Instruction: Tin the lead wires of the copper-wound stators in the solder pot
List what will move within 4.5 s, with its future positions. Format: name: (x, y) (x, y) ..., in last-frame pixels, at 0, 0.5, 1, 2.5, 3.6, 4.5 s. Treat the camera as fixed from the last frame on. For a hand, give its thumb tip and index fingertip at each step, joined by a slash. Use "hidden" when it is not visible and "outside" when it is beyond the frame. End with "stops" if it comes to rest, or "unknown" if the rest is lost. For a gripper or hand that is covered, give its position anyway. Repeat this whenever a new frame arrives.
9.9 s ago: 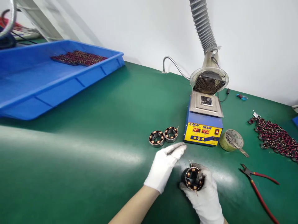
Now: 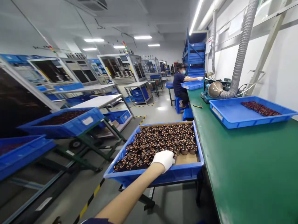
left hand: (174, 159)/(172, 160) outside/(272, 212) unknown
right hand: (249, 210)/(252, 192) outside unknown

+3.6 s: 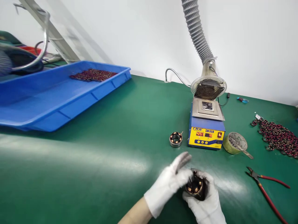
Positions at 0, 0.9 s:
left hand: (192, 168)/(189, 153) (182, 158)/(182, 155)

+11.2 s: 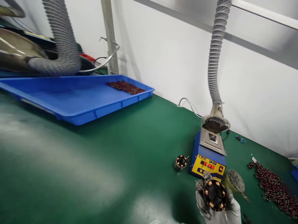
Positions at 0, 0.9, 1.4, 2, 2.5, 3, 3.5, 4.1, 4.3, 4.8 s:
copper-wound stator: (181, 163) hidden hidden (183, 163) (221, 213) (221, 216) (220, 216) (221, 215) (220, 218) (212, 215)

